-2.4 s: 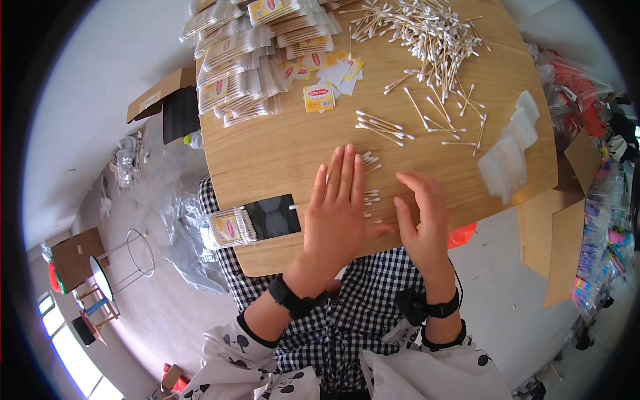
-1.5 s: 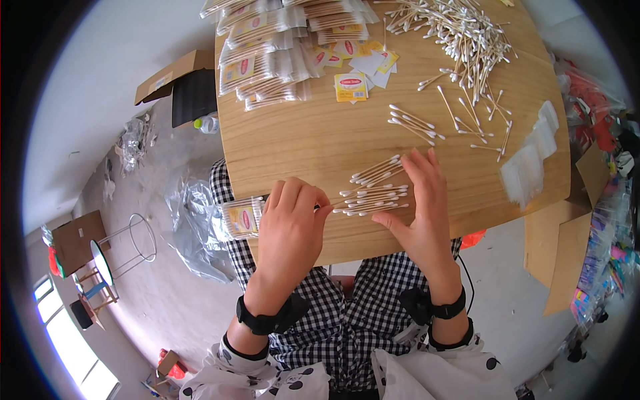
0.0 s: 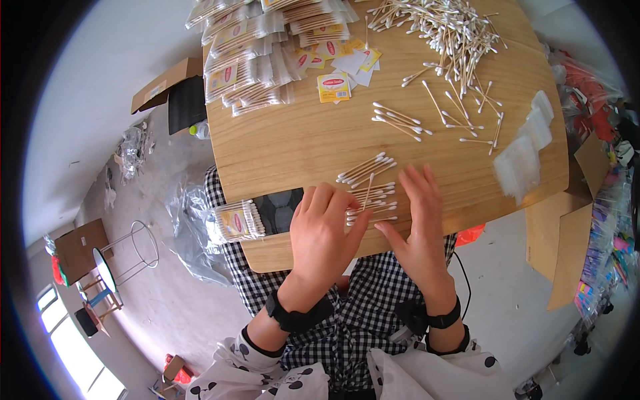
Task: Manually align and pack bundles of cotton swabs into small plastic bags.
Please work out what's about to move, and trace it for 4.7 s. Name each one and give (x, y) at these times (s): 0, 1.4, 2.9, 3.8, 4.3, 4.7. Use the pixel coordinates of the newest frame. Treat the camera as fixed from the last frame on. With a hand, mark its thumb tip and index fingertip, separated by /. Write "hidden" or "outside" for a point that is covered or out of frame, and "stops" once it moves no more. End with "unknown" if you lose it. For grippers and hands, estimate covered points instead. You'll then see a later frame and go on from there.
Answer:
bundle of cotton swabs: (370, 190) (367, 190) (381, 188) (361, 197) (360, 201) (370, 198)
left hand: (361, 211)/(352, 207) (329, 218)/(330, 210) (394, 217)/(372, 166) (313, 215)/(300, 142) (328, 219)/(305, 153) (402, 244)/(360, 176)
right hand: (382, 224)/(402, 174) (377, 231)/(382, 230) (415, 180)/(412, 162) (422, 197)/(407, 147) (442, 204)/(409, 150) (465, 210)/(442, 158)

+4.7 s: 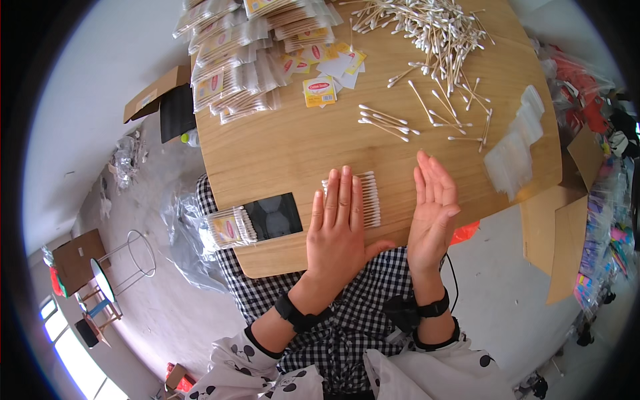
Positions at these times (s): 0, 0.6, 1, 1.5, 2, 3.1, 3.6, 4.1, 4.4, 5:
bundle of cotton swabs: (360, 200) (361, 198) hidden hidden hidden hidden (360, 200) (364, 214) (346, 219) (315, 218)
right hand: (455, 209)/(431, 158) (396, 215)/(388, 221) (398, 212)/(389, 218) (399, 208)/(387, 210) (400, 206)/(386, 202) (394, 199)/(382, 191) (385, 185)/(382, 180) (394, 157)/(398, 140) (357, 185)/(369, 144) (324, 185)/(315, 146)

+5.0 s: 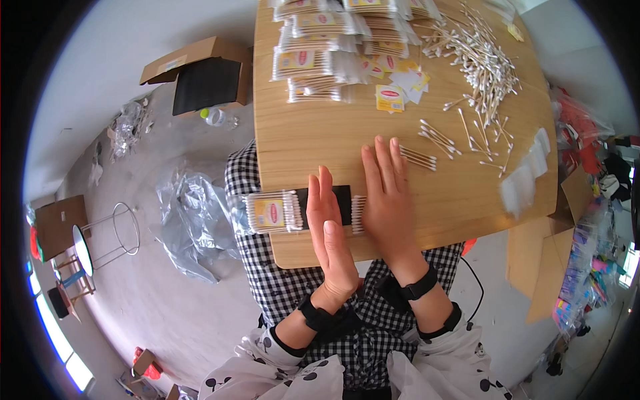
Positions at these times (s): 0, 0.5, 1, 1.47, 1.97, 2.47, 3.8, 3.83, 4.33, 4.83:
small plastic swab bag with yellow label: (271, 212) (278, 210) (290, 210) (291, 211) (287, 205) (267, 213) stops
bundle of cotton swabs: (360, 214) (336, 206) (310, 208) hidden hidden hidden hidden hidden hidden hidden
bundle of cotton swabs: (438, 139) (438, 139) (438, 139) (438, 139) (438, 139) (429, 135) (408, 186) (407, 187) (401, 200) (399, 199)
left hand: (337, 226)/(314, 175) (247, 182)/(242, 179) (263, 173)/(270, 193) (263, 173)/(269, 195) (262, 179)/(264, 191) (363, 192)/(360, 151) (404, 225)/(393, 164) (408, 228)/(391, 163) (412, 241)/(388, 179) (418, 243)/(396, 179)
right hand: (367, 185)/(368, 146) (348, 175)/(336, 137) (320, 174)/(307, 137) (308, 177)/(293, 140) (267, 186)/(277, 141) (423, 167)/(439, 133) (430, 190)/(433, 171) (432, 190)/(435, 173) (466, 182)/(466, 180) (442, 189)/(443, 179)

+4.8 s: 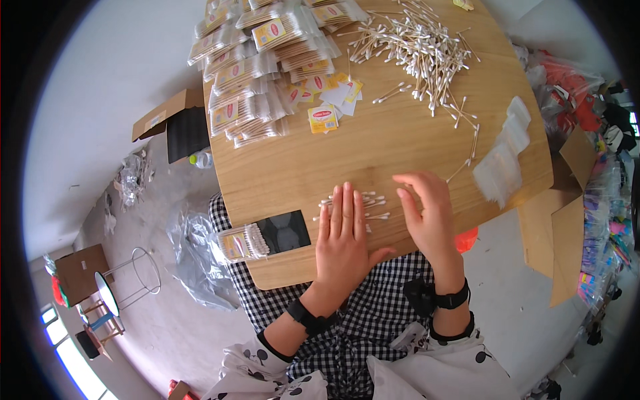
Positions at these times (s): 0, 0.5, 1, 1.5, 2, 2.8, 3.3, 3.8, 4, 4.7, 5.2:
bundle of cotton swabs: (362, 211) (361, 213) (346, 214) (346, 214) (347, 213) (350, 212) (346, 212) (361, 210) (355, 211) hidden hidden
left hand: (393, 250)/(353, 193) (392, 246)/(348, 192) (304, 237)/(283, 190) unknown
right hand: (400, 192)/(398, 183) (401, 199)/(403, 180) (402, 213)/(396, 179) (424, 212)/(399, 172) (429, 215)/(395, 169) (382, 205)/(376, 192) (360, 209)/(355, 202) (366, 162)/(364, 163) (364, 188)/(356, 186) (390, 224)/(380, 229) (392, 219)/(380, 222)

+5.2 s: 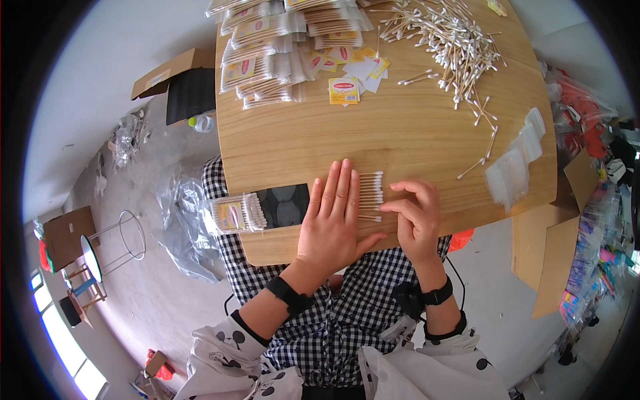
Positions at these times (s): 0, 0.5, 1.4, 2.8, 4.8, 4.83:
small plastic swab bag with yellow label: (235, 213) (235, 213) (235, 213) (235, 213) (266, 210) (266, 210)
bundle of cotton swabs: hidden hidden hidden (352, 213) (273, 208) (272, 208)
right hand: (399, 207)/(387, 207) (401, 205)/(387, 200) (400, 201)/(386, 190) (411, 172)/(415, 157) (298, 172)/(275, 138) (297, 172)/(274, 139)

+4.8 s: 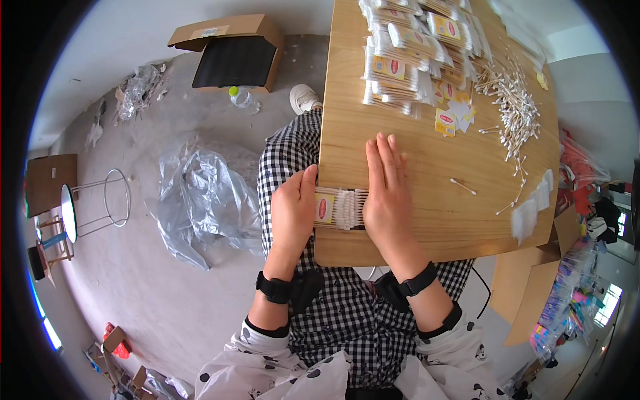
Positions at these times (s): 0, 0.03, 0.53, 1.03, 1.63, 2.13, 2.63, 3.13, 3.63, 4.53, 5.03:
small plastic swab bag with yellow label: (330, 208) (330, 208) (329, 208) (330, 209) (322, 203) (264, 231) (428, 245) (418, 242) (423, 237) (436, 247) (427, 242)
left hand: (311, 167)/(313, 187) (311, 167)/(314, 186) (310, 167)/(310, 189) (329, 219)/(325, 177) (333, 219)/(329, 185) (280, 231)/(267, 215) (430, 248)/(432, 234) (421, 241)/(425, 230) (423, 239)/(428, 226) (428, 241)/(438, 231) (422, 251)/(436, 233)
right hand: (379, 179)/(372, 141) (377, 179)/(371, 141) (353, 175)/(357, 139) (328, 182)/(344, 138) (372, 196)/(356, 155) (355, 249)/(330, 222) (448, 242)/(427, 223) (433, 238)/(421, 221) (437, 235)/(425, 217) (474, 230)/(428, 220) (437, 249)/(432, 222)

